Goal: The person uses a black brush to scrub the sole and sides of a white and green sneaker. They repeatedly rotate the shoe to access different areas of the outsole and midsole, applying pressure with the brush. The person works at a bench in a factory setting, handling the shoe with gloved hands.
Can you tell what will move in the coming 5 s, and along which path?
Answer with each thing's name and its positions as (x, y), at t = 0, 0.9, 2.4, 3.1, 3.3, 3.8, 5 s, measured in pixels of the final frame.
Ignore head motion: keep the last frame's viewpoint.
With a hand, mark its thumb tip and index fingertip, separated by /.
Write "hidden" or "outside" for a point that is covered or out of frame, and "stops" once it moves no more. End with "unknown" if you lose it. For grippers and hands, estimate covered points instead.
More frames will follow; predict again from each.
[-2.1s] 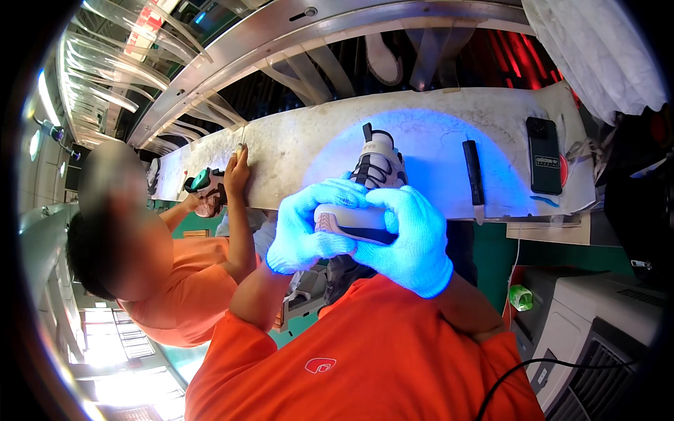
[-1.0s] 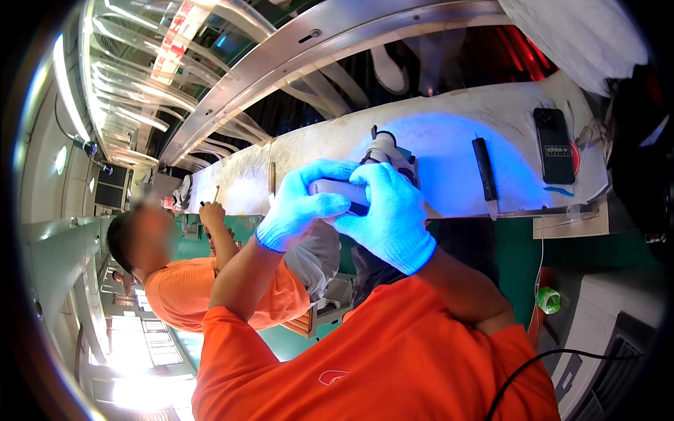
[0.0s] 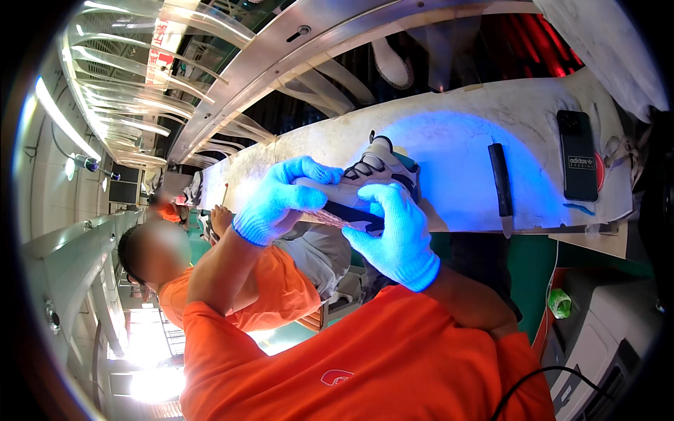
white, black and green sneaker with pink sole: (361, 187) (364, 194) (364, 181) (366, 179) (361, 179) (361, 208) (363, 207)
left hand: (315, 205)/(325, 177) (337, 220)/(337, 181) (323, 219)/(329, 182) (349, 213)/(340, 178) (359, 200)/(338, 178) (333, 248)/(339, 190) (335, 244)/(340, 186)
right hand: (350, 228)/(364, 194) (354, 236)/(375, 198) (358, 223)/(382, 185) (338, 215)/(363, 182) (339, 216)/(360, 181) (360, 249)/(388, 205) (364, 243)/(380, 205)

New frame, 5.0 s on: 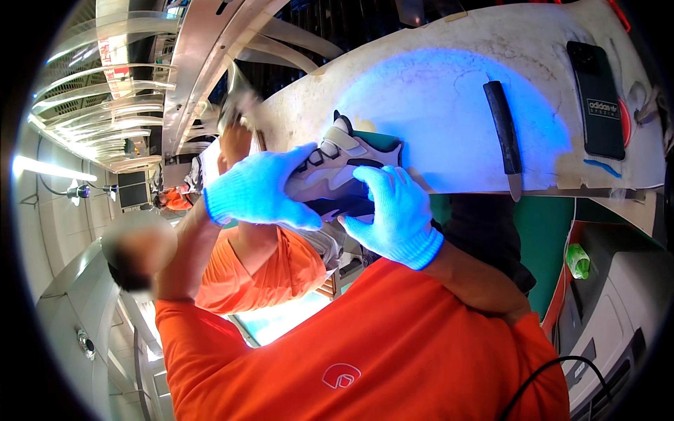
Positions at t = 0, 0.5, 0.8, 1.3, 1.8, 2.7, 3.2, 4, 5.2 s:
white, black and green sneaker with pink sole: (339, 175) (340, 175) (344, 175) (387, 199) (410, 210) (355, 236) (377, 239) (395, 241) (382, 233)
left hand: (311, 223)/(312, 154) (340, 209)/(322, 163) (363, 190)/(325, 161) (344, 263)/(357, 185) (428, 252)/(415, 216) (350, 326)/(345, 305) (383, 328)/(384, 308) (398, 316)/(386, 289) (397, 288)/(383, 241)
right hand: (348, 215)/(356, 172) (347, 216)/(355, 175) (347, 212)/(354, 168) (407, 232)/(429, 171) (385, 301)/(439, 181) (321, 321)/(321, 258) (377, 329)/(379, 273) (408, 329)/(407, 297) (345, 321)/(349, 267)

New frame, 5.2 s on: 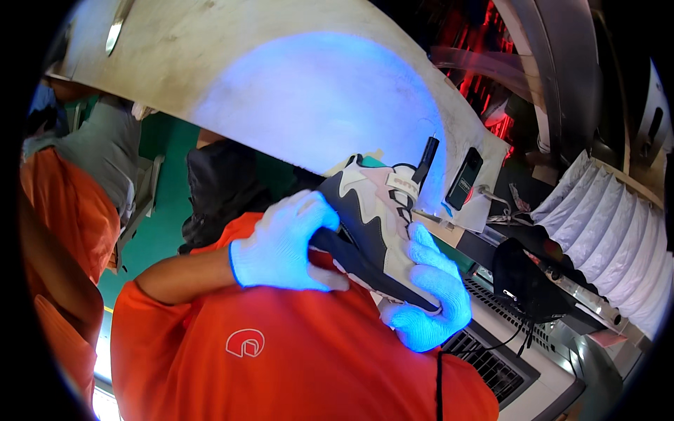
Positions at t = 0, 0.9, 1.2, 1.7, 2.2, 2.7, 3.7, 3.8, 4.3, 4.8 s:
white, black and green sneaker with pink sole: (373, 229) (375, 166) (379, 162) (371, 167) (365, 171) (364, 165) (369, 162) (373, 159) (359, 149) (356, 159)
left hand: (342, 276)/(333, 229) (401, 227)/(413, 208) (383, 219)/(403, 191) (361, 212)/(383, 187) (345, 199)/(360, 170) (350, 203)/(353, 172) (362, 202)/(381, 160) (363, 199)/(380, 154) (374, 199)/(368, 162) (296, 101)/(309, 83)
right hand: (370, 323)/(411, 272) (393, 238)/(403, 208) (372, 226)/(398, 194) (371, 208)/(393, 178) (375, 210)/(396, 176) (362, 215)/(404, 181) (374, 201)/(406, 183) (373, 203)/(407, 168) (381, 194)/(388, 147) (414, 172)/(422, 158)

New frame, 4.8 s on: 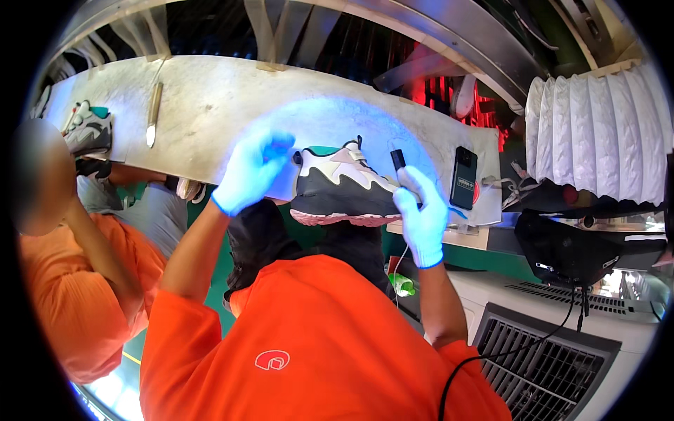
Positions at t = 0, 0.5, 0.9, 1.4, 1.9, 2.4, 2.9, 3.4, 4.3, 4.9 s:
white, black and green sneaker with pink sole: (343, 189) (349, 162) (392, 157) (400, 160) (422, 165) (413, 180) (368, 140) (371, 170) (318, 252) (316, 249)
left hand: (284, 159)/(289, 144) (318, 183)/(346, 127) (379, 189)/(373, 130) (383, 183)/(377, 122) (378, 201)/(363, 123) (389, 213)/(411, 140) (354, 141)/(347, 73) (348, 214)/(312, 155) (309, 285)/(311, 254) (305, 289)/(304, 267)
right hand: (394, 184)/(402, 170) (395, 127)/(358, 127) (452, 154)/(424, 116) (465, 180)/(442, 115) (484, 174)/(467, 131) (447, 169)/(448, 134) (432, 121)/(431, 106) (399, 191)/(414, 159) (319, 298)/(319, 265) (316, 291)/(327, 268)

